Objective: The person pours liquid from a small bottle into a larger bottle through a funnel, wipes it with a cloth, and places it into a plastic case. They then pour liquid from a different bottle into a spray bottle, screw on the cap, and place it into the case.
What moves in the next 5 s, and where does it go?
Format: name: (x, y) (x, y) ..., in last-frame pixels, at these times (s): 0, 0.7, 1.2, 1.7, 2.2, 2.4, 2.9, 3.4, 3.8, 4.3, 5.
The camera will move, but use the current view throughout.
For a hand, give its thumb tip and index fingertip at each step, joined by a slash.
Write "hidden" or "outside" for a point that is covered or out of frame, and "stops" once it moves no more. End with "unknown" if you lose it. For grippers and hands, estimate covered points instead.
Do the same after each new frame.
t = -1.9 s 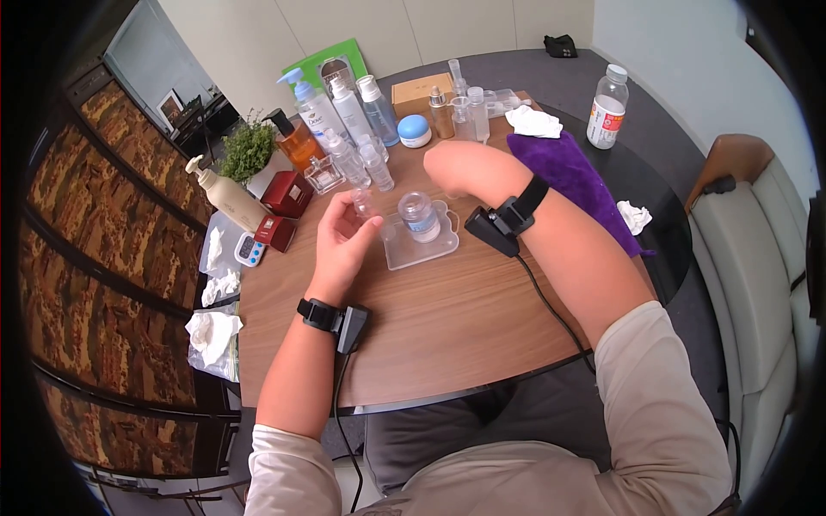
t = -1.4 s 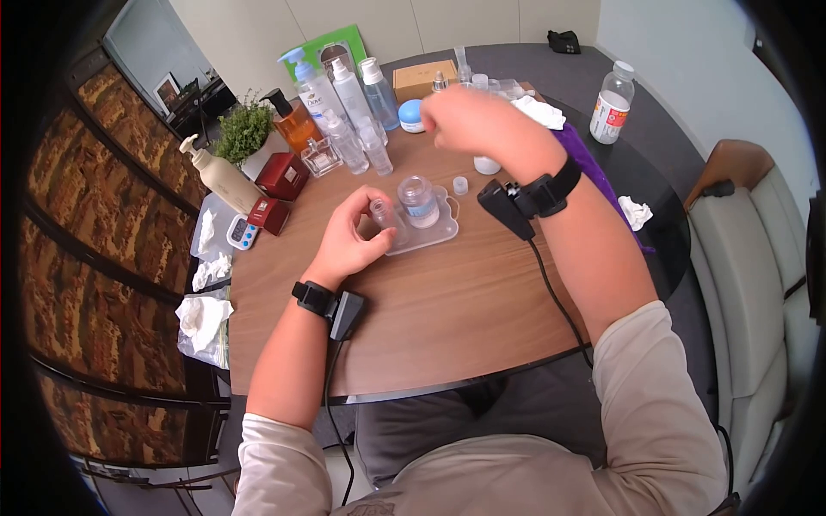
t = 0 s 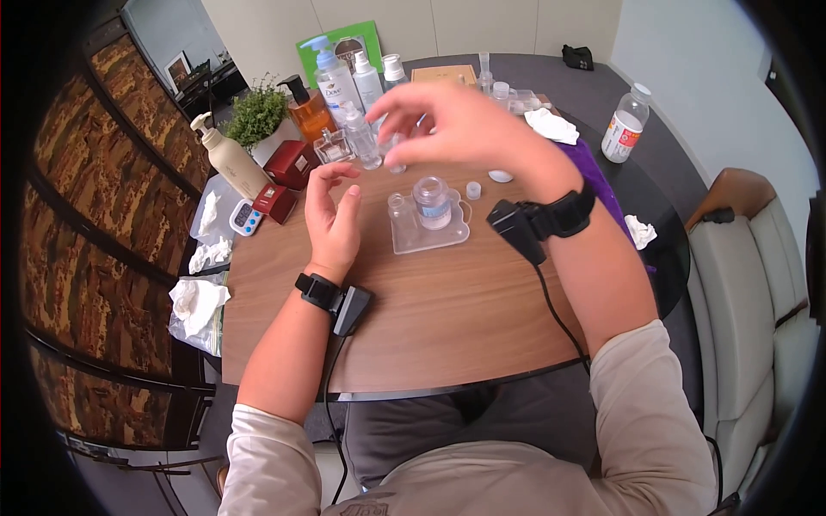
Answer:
small clear funnel: (394, 141) (391, 195) (392, 194) (392, 194) (390, 193) (393, 195) (398, 195) stops
clear bottle with blue label: (432, 204) (432, 204) (432, 199) (430, 200) (421, 175) (425, 173) (436, 199) (429, 203) (430, 204) (430, 172) (427, 160)
left hand: (359, 190)/(352, 169) (374, 201)/(367, 186) (377, 203)/(374, 200) (376, 204)/(374, 200) (373, 205)/(373, 203) (372, 204)/(372, 202) (377, 203)/(376, 197) (382, 203)/(380, 199) stops
right hand: (390, 160)/(371, 124) (395, 193)/(377, 152) (452, 218)/(415, 172) (446, 212)/(422, 176) (432, 192)/(400, 158) (435, 187)/(407, 156) (451, 211)/(421, 184) (450, 213)/(414, 177) (449, 219)/(410, 189) (439, 186)/(413, 150) (439, 177)/(410, 136)

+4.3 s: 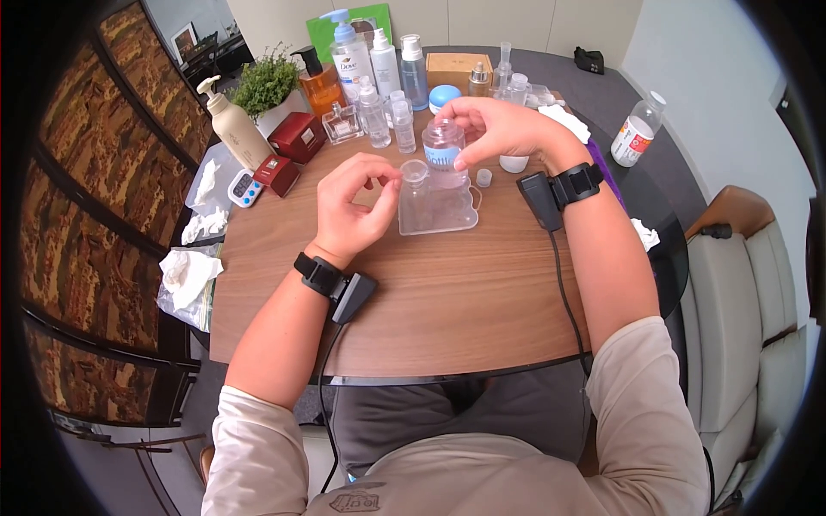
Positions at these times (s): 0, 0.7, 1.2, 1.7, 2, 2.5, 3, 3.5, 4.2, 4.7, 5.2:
clear bottle with blue label: (445, 154) (445, 141) (443, 143) (447, 142) (444, 146) (441, 154) (442, 170) (449, 174) (436, 149) (435, 147) (433, 142)
right hand: (454, 168)/(430, 130) (457, 159)/(429, 115) (457, 160)/(429, 120) (465, 158)/(430, 119) (465, 159)/(427, 121) (460, 165)/(432, 130) (461, 180)/(436, 149) (466, 184)/(443, 157) (457, 161)/(429, 120) (459, 161)/(424, 119) (456, 156)/(420, 121)

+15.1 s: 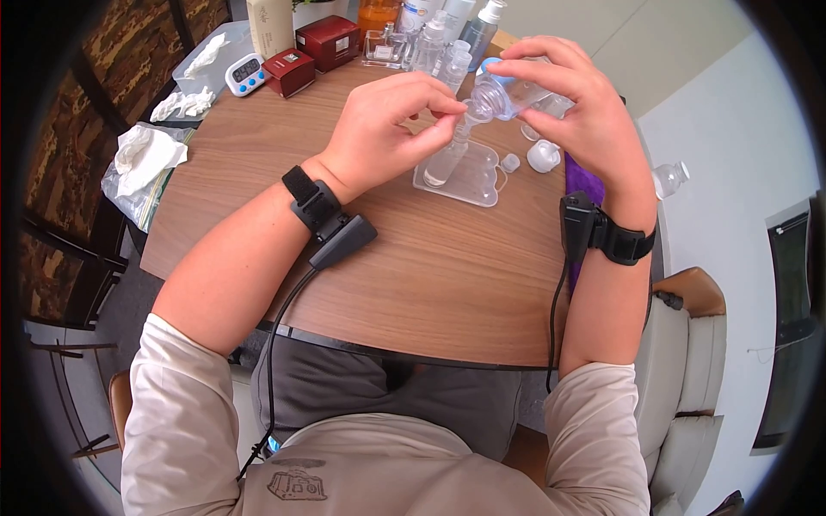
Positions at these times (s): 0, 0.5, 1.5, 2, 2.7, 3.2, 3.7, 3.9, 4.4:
clear bottle with blue label: (516, 89) (513, 83) (509, 75) (506, 76) (507, 75) (508, 75) (508, 77) (507, 78) (509, 90)
right hand: (531, 110)/(495, 68) (519, 97)/(491, 70) (526, 86)/(484, 75) (524, 90)/(481, 77) (527, 89)/(480, 72) (525, 89)/(484, 71) (525, 92)/(483, 70) (527, 92)/(486, 71) (523, 107)/(483, 79)

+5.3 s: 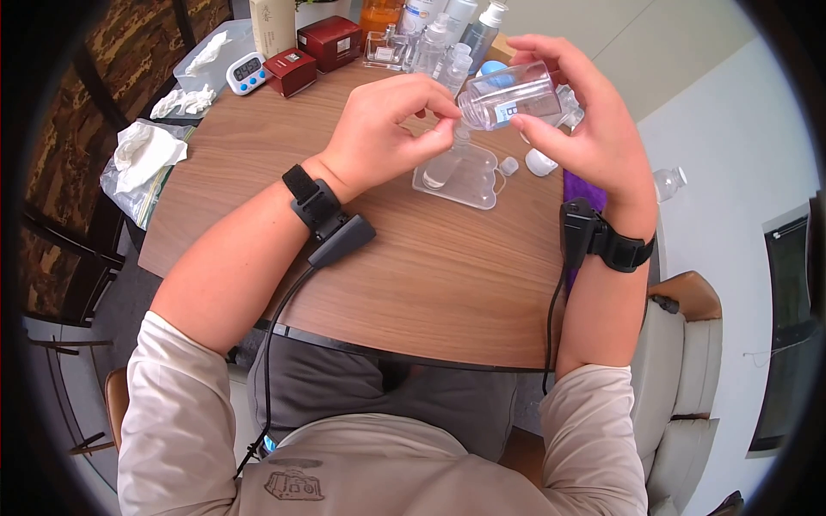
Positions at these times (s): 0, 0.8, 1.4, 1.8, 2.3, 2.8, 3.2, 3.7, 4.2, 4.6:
left hand: (448, 123)/(454, 112) (440, 134)/(443, 125) (442, 133)/(434, 115) (443, 132)/(433, 123) (448, 120)/(431, 117) (448, 120)/(439, 118) (447, 116)/(434, 117) (448, 113)/(425, 114) (448, 114)/(433, 114) (448, 116)/(434, 115)
right hand: (516, 116)/(513, 50) (496, 117)/(503, 65) (514, 121)/(501, 61) (510, 116)/(511, 61) (497, 116)/(509, 63) (508, 112)/(508, 56) (508, 119)/(501, 56) (518, 111)/(515, 47) (509, 106)/(509, 42) (504, 107)/(505, 44)

